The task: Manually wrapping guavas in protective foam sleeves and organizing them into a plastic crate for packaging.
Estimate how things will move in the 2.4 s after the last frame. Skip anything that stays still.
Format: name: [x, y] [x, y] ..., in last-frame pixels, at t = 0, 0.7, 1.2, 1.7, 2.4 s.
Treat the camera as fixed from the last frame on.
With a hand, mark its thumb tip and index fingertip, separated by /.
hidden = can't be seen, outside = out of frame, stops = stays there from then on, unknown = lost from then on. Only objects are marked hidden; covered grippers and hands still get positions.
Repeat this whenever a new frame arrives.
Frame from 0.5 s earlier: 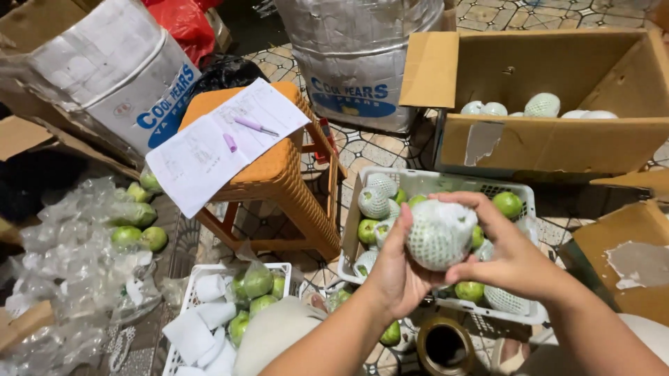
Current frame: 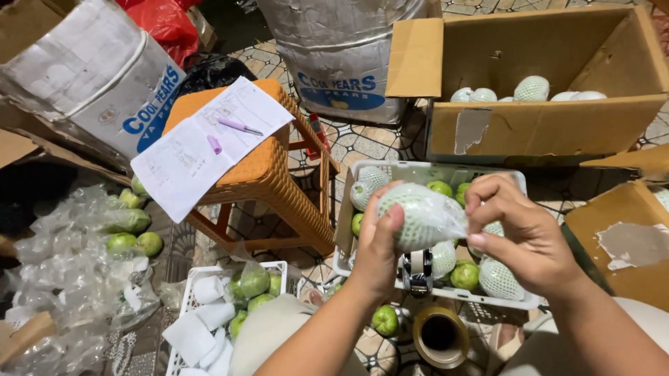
guava in white foam net and clear plastic: [416, 217] [413, 217] [411, 216] [418, 221] [454, 293]
left hand: [402, 212]/[404, 188] [405, 224]/[395, 187] [398, 215]/[391, 185] [391, 203]/[404, 197] [462, 267]/[470, 252]
right hand: [472, 239]/[473, 233] [482, 209]/[481, 213] [473, 210]/[463, 202] [445, 230]/[453, 174] [438, 250]/[447, 258]

